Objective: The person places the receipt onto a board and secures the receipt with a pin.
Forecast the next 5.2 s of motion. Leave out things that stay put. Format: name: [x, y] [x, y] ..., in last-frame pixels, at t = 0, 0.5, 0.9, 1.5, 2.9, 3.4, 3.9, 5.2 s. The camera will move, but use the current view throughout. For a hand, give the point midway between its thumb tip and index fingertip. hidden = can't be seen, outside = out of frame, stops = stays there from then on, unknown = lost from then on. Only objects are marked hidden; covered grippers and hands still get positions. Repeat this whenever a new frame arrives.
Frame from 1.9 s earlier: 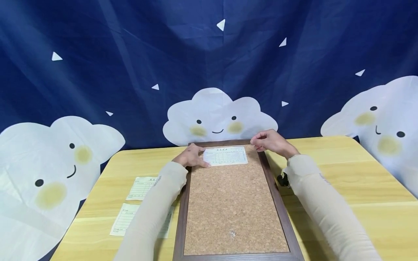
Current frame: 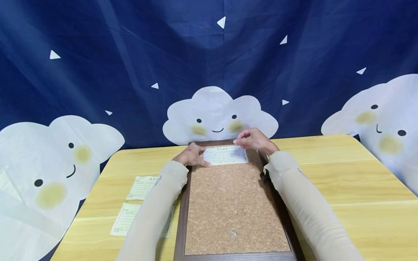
small metal thumbtack: [234, 143] [233, 141] [232, 139] [229, 139] [223, 143] [225, 146] [225, 148] hidden
right hand: [235, 143] [233, 141] [231, 140] [228, 140] [223, 143] [224, 146] stops

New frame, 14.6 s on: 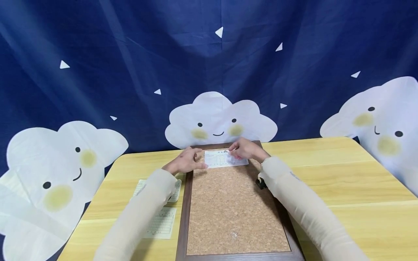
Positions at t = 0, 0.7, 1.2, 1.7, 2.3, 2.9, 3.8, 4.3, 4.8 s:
left hand: [204, 159] [203, 160] [200, 164] [197, 167] [187, 170] [179, 175] [167, 182] [162, 185] [155, 187]
right hand: [229, 154] [228, 157] [231, 160] [237, 164] [248, 170] [256, 176] [265, 185] [272, 190] [274, 191]

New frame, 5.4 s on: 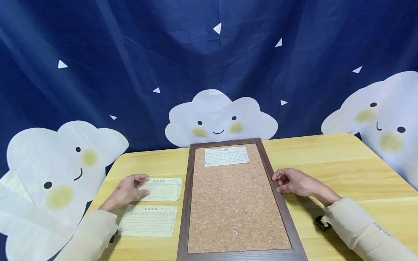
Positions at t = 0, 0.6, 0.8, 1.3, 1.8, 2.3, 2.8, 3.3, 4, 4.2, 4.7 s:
pale yellow paper receipt: [157, 189] [157, 189] [156, 189] [156, 187] [156, 186] [157, 184] [157, 178] [162, 175] [170, 173] [173, 173] [178, 171]
left hand: [147, 186] [143, 186] [142, 186] [142, 186] [142, 187] [140, 184] [139, 177] [144, 174] [151, 172] [154, 172] [158, 170]
right hand: [275, 189] [275, 189] [275, 189] [275, 189] [275, 189] [275, 189] [275, 189] [275, 189] [272, 181] [271, 179] [268, 174]

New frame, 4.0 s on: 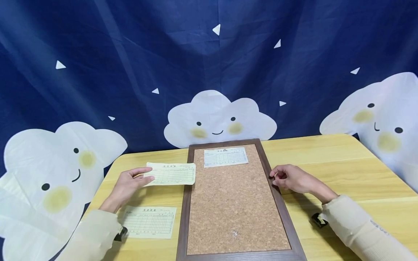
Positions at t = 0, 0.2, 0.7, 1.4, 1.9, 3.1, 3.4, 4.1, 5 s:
pale yellow paper receipt: [170, 174] [173, 173] [177, 171] [184, 169] [189, 168] [199, 167] [200, 166] [205, 165] [211, 166]
left hand: [150, 173] [153, 173] [157, 171] [164, 169] [169, 168] [179, 167] [180, 167] [185, 167] [191, 166]
right hand: [271, 182] [270, 180] [267, 175] [262, 169] [259, 167] [245, 166] [243, 166] [236, 166] [234, 164]

